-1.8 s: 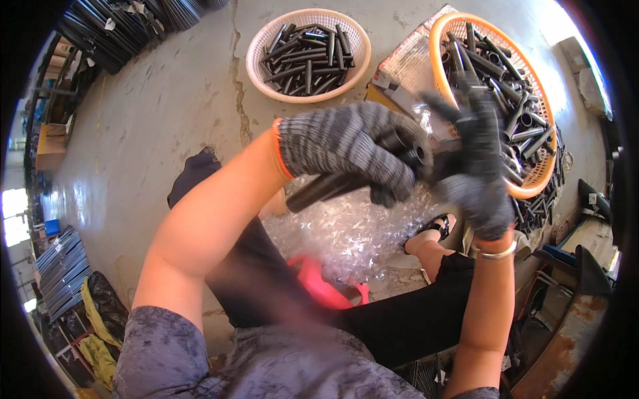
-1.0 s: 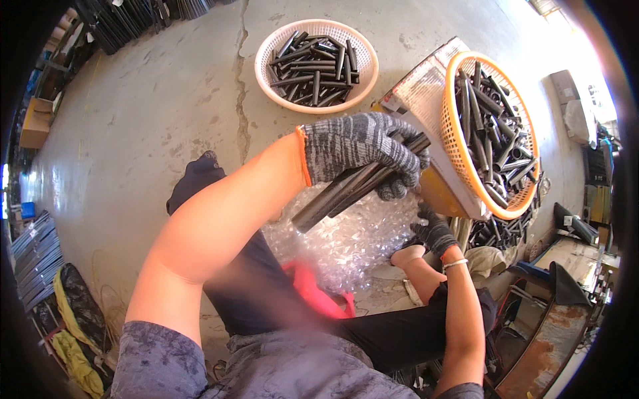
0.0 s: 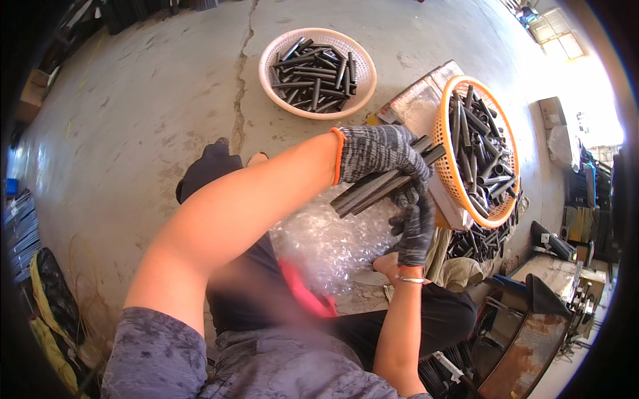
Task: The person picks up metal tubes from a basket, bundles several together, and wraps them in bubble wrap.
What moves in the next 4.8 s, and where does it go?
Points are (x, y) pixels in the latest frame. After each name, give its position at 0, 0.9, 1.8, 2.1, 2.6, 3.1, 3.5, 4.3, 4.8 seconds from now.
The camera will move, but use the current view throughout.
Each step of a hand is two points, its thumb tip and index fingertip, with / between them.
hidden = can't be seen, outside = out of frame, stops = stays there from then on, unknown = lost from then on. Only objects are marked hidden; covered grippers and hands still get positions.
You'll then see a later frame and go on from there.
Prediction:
bundle of black metal tubes: (387, 180) (401, 175) (409, 190) (411, 180) (410, 178) (419, 177) (417, 177) (424, 176) (427, 147)
left hand: (429, 175)/(427, 178) (438, 175)/(439, 182) (443, 181)/(441, 185) (443, 167)/(443, 172) (440, 173)/(436, 179) (447, 177)/(448, 178) (447, 177)/(447, 183) (447, 184)/(448, 186) (447, 158)/(447, 160)
right hand: (410, 206)/(419, 193) (451, 188)/(446, 161) (453, 207)/(464, 171) (398, 197)/(403, 179) (415, 203)/(430, 179) (362, 241)/(369, 231) (440, 188)/(447, 161) (434, 182)/(438, 153) (373, 238)/(376, 236)

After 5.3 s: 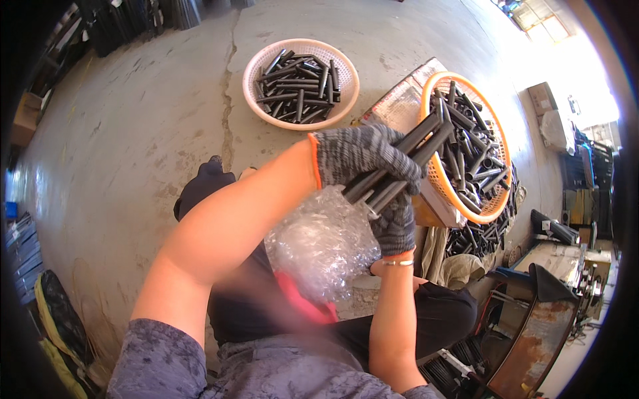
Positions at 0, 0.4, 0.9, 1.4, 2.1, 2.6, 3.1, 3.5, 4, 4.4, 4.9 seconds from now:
bundle of black metal tubes: (399, 165) (400, 166) (399, 185) (415, 197) (384, 201) (380, 196) (364, 191) (388, 190) (387, 190) (394, 192) (398, 184)
left hand: (419, 171)/(419, 175) (413, 187)/(412, 183) (391, 229)/(395, 214) (406, 234)/(414, 223) (365, 226)/(374, 214) (366, 228)/(380, 214) (370, 213)/(374, 201) (394, 211)/(400, 204) (392, 220)/(391, 210) (385, 228)/(390, 216) (395, 214)/(394, 205)
right hand: (378, 198)/(380, 185) (392, 211)/(395, 209) (371, 230)/(381, 222) (385, 232)/(392, 193) (376, 218)/(387, 197) (379, 210)/(376, 211) (363, 223)/(376, 210) (366, 209)/(365, 206) (384, 208)/(402, 185) (368, 232)/(377, 228) (368, 208)/(366, 188)

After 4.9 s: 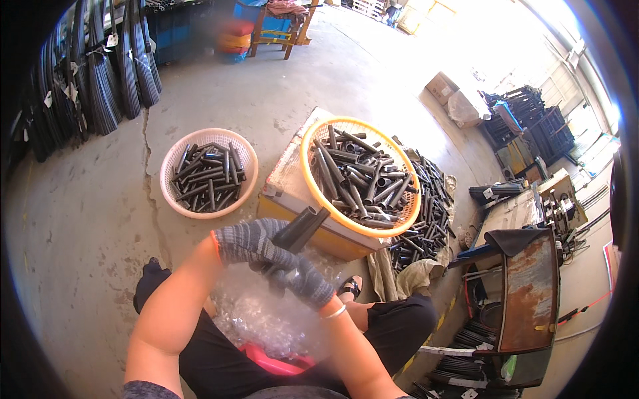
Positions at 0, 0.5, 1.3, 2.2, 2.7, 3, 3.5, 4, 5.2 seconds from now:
bundle of black metal tubes: (292, 239) (283, 238) (293, 237) (302, 237) (305, 246) (303, 243) (298, 259) (246, 284) (208, 271)
left hand: (296, 264)/(296, 257) (286, 265)/(287, 256) (289, 269)/(287, 261) (290, 264)/(295, 253) (297, 283)/(308, 266) (294, 277)/(305, 263) (295, 299)/(309, 285) (273, 285)/(272, 271) (246, 284)/(237, 264)
right hand: (281, 266)/(276, 250) (316, 278)/(326, 269) (322, 279)/(331, 268) (306, 276)/(314, 257) (321, 255)/(319, 256) (323, 290)/(331, 279) (280, 295)/(276, 283) (289, 276)/(286, 274) (275, 302)/(266, 300)

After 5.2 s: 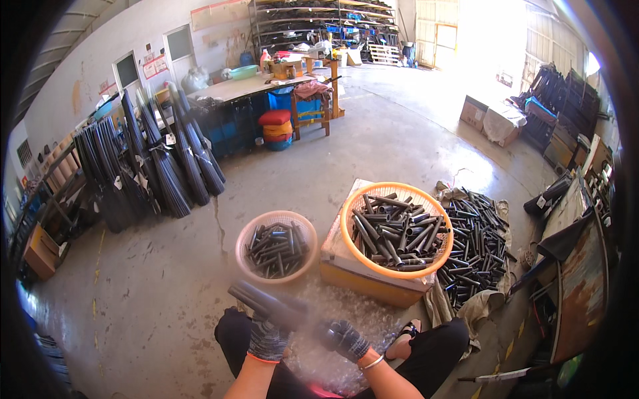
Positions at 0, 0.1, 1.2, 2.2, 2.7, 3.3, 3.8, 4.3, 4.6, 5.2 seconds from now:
bundle of black metal tubes: (268, 306) (255, 305) (257, 313) (187, 303) (251, 299) (315, 337) hidden hidden hidden hidden
left hand: (293, 314)/(289, 303) (277, 309)/(271, 300) (268, 317)/(267, 308) (209, 301)/(203, 286) (249, 294)/(257, 283) (318, 332)/(321, 332) (278, 286)/(289, 281) (330, 275)/(329, 269) (368, 250)/(366, 235) (382, 244)/(387, 234)
right hand: (320, 333)/(314, 333) (322, 330)/(318, 329) (322, 335)/(317, 334) (350, 346)/(357, 332) (338, 368)/(342, 355) (339, 371)/(343, 359) (339, 368)/(342, 357) (321, 370)/(322, 359) (311, 369)/(312, 358) (310, 363)/(312, 353)

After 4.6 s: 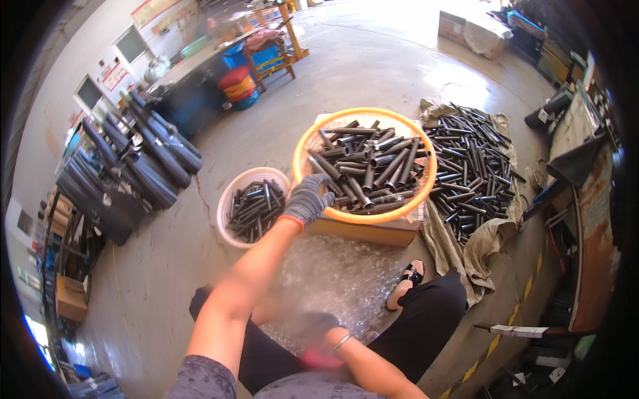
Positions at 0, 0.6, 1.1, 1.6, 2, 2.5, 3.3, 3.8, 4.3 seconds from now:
bundle of black metal tubes: hidden (345, 173) (283, 209) (304, 300) (290, 311) (296, 323) (291, 334) (284, 330) (277, 327)
left hand: (330, 194)/(325, 177) (350, 183)/(353, 169) (274, 207)/(276, 192) (285, 275)/(282, 255) (300, 314)/(308, 301) (313, 328)/(317, 320) (301, 339)/(311, 327) (290, 336)/(303, 309) (277, 326)/(293, 289)
right hand: (300, 335)/(301, 322) (294, 330)/(296, 318) (304, 298)/(319, 271) (301, 320)/(300, 315) (290, 334)/(282, 325) (297, 313)/(296, 282) (352, 237)/(347, 225) (315, 290)/(316, 298) (316, 298)/(313, 295)

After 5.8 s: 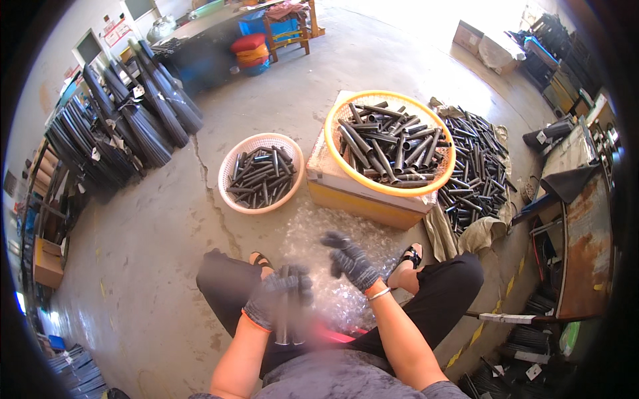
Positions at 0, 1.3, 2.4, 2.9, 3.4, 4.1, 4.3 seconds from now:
bundle of black metal tubes: (291, 305) (269, 288) (288, 278) (293, 280) (286, 275) (263, 273) (290, 273)
left hand: (294, 279)/(305, 270) (268, 269)/(280, 258) (285, 267)/(301, 254) (297, 271)/(307, 259) (289, 267)/(301, 256) (269, 279)/(277, 263) (290, 277)/(296, 263)
right hand: (330, 257)/(329, 236) (344, 257)/(350, 253) (321, 266)/(315, 268) (306, 267)/(297, 246) (366, 265)/(370, 260) (348, 264)/(354, 266) (306, 271)/(299, 255)

